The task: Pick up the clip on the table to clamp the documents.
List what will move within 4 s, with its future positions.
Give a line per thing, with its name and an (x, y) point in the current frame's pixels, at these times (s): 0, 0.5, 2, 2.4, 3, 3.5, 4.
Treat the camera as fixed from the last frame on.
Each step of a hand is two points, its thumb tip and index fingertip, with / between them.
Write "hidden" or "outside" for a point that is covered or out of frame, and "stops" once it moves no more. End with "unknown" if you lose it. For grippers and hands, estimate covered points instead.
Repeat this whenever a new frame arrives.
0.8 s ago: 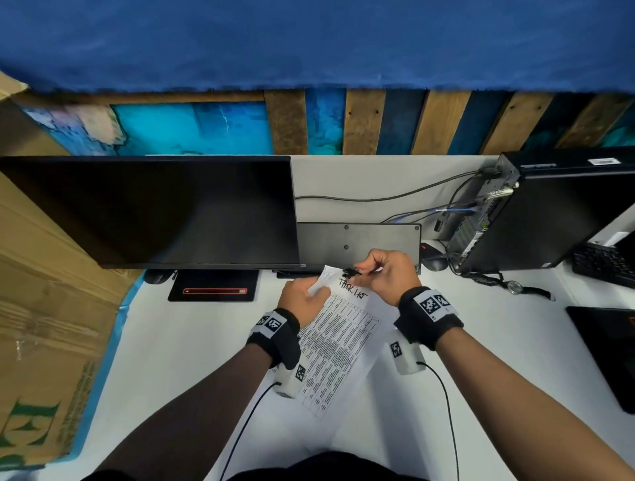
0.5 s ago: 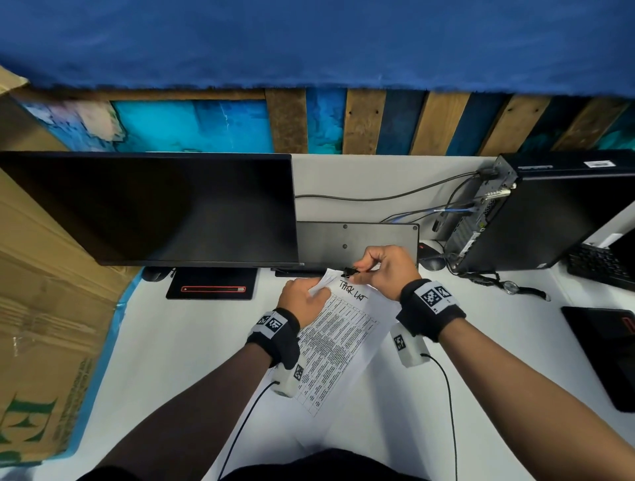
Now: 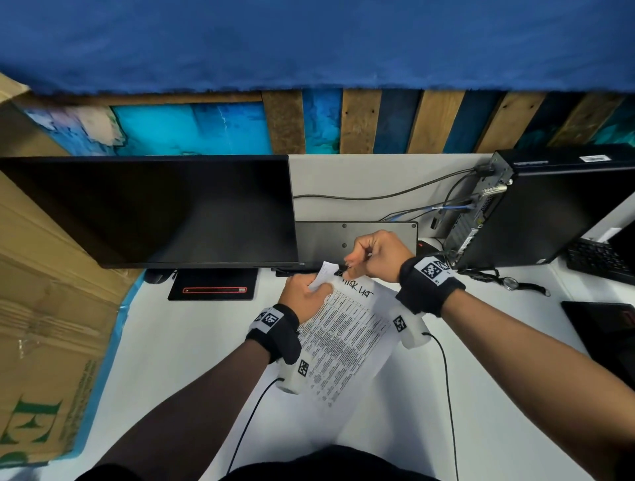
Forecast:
black binder clip: (341, 269) (335, 267) (315, 269) (313, 250) (319, 259) (320, 293) (320, 293)
stack of printed documents: (339, 342) (339, 343) (333, 336) (337, 311) (340, 331) (342, 358) (342, 358)
left hand: (330, 286)/(319, 298) (326, 283)/(323, 293) (321, 280)/(307, 283) (318, 266)/(300, 266) (308, 323)/(291, 316) (301, 362)/(293, 346) (303, 366)/(288, 349)
right hand: (345, 278)/(353, 266) (341, 281)/(336, 258) (331, 277)/(335, 266) (355, 304)/(365, 278) (375, 342)/(381, 336) (398, 384)/(392, 379) (394, 374)/(400, 365)

